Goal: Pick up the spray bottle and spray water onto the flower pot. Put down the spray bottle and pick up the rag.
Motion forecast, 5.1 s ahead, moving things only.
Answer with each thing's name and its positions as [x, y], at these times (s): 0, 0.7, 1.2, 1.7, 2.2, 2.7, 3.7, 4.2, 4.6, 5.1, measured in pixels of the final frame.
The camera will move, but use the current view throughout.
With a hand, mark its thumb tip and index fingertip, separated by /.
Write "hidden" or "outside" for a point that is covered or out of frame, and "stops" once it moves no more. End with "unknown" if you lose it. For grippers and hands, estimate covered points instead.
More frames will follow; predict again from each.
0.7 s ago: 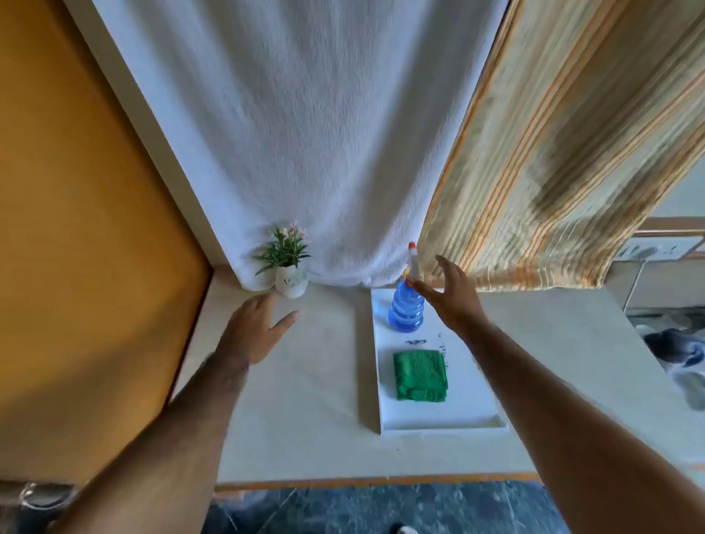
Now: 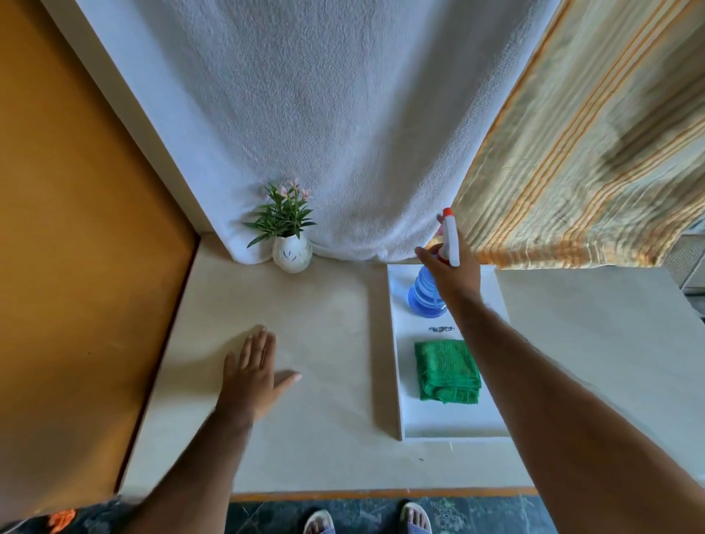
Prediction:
blue spray bottle: [433, 277] [432, 282] [347, 315] [322, 333] [322, 330] [325, 330] [443, 275] stops
left hand: [299, 371]/[270, 338] [298, 374]/[268, 332] [267, 373]/[241, 337] [266, 375]/[238, 333] [265, 373]/[234, 333] [265, 374]/[235, 333] [267, 378]/[241, 337] stops
right hand: [417, 251]/[433, 223] [430, 253]/[433, 243] [326, 265]/[328, 261] [279, 279]/[298, 293] [272, 280]/[299, 290] [281, 282]/[302, 286] [446, 251]/[448, 242] [437, 251]/[442, 245] [422, 372]/[447, 334] [436, 398]/[438, 356]

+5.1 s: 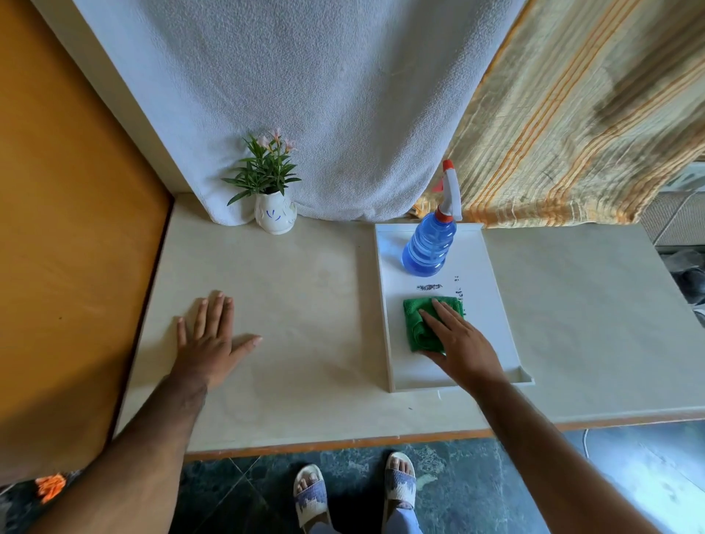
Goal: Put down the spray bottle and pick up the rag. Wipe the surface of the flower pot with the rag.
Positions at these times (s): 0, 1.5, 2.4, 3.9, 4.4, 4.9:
green rag: [433, 324] [269, 225] [272, 238] [282, 219] [270, 220] [285, 240]
right hand: [425, 353]/[427, 313] [287, 238]/[279, 212] [289, 250]/[280, 228] [300, 238]/[294, 214] [290, 236]/[282, 211] [302, 259]/[294, 227]

